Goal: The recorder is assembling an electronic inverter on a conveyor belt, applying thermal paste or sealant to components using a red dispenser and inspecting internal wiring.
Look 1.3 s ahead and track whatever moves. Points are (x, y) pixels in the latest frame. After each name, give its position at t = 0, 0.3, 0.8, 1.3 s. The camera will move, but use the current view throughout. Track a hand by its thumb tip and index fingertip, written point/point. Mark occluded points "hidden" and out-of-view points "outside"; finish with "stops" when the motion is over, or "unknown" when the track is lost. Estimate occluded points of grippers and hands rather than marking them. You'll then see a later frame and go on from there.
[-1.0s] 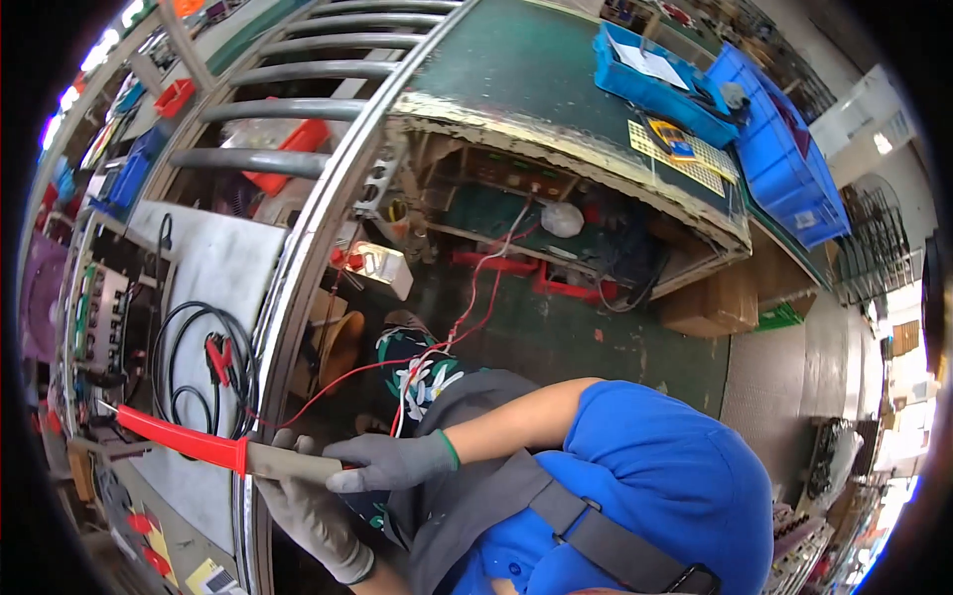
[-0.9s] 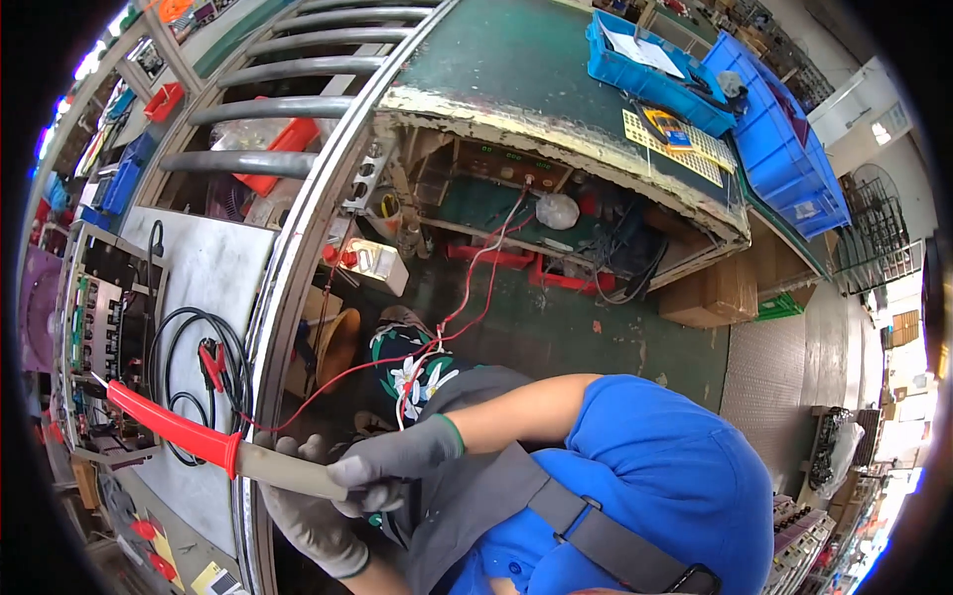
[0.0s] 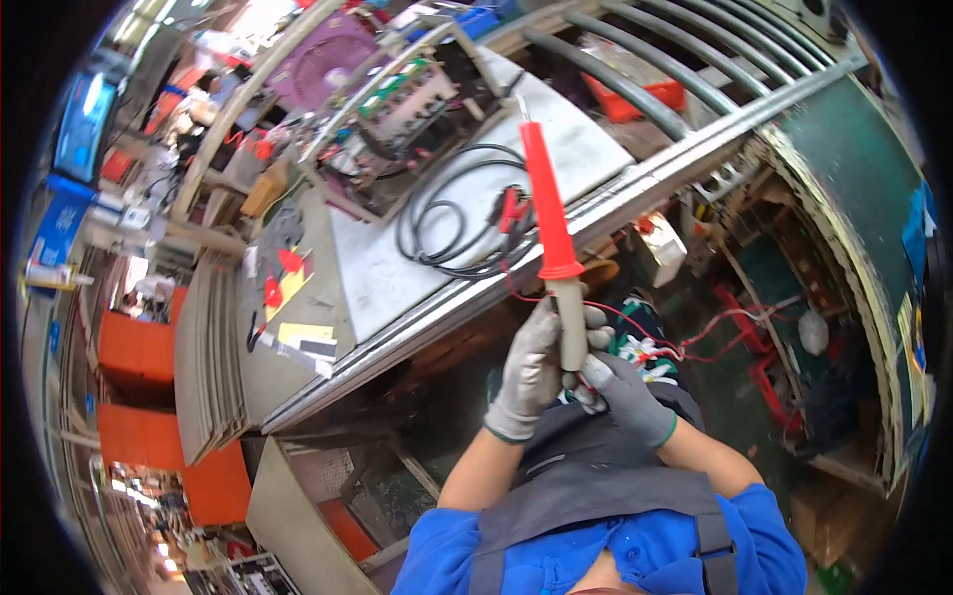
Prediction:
red and grey test probe: (557, 253) (489, 274) (385, 268) (361, 269)
left hand: (548, 313)/(576, 289) (484, 329)/(506, 310) (384, 296)/(401, 298) (368, 288)/(366, 284)
right hand: (588, 358)/(568, 384) (556, 382)/(546, 380) (738, 349)/(730, 350) (758, 350)/(759, 350)

